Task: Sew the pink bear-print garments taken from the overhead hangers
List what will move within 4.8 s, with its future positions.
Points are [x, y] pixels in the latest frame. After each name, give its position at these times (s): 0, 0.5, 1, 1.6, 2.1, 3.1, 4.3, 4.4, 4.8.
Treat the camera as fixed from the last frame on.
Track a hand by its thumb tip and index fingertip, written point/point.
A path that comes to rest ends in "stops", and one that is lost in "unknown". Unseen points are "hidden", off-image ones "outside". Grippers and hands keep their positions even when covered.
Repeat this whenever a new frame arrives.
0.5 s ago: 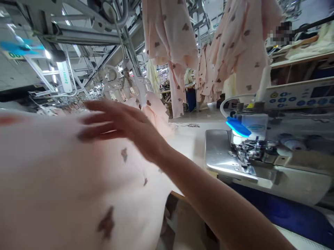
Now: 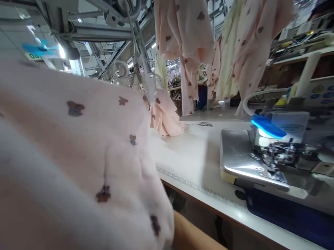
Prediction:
pink bear-print fleece garment: [150, 166] [170, 162] [154, 149] [162, 148] [171, 157] [179, 144] [190, 144] [192, 145] [193, 148]

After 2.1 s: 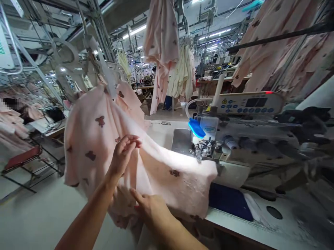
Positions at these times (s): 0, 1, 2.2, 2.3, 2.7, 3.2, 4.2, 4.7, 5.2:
pink bear-print fleece garment: [125, 160] [132, 146] [142, 145] [143, 147] [143, 150] [144, 154] [139, 151] [141, 148] [136, 145]
left hand: [138, 144]/[141, 141] [197, 158]/[191, 163] [198, 168]/[196, 160] [200, 191]/[204, 180] [191, 195]/[200, 191] [198, 211]/[208, 215] [204, 190]/[208, 188] [195, 167]/[200, 156] [195, 164]/[199, 153]
right hand: [139, 211]/[133, 195] [213, 175]/[210, 175] [203, 182]/[204, 169] [203, 195]/[207, 177] unknown

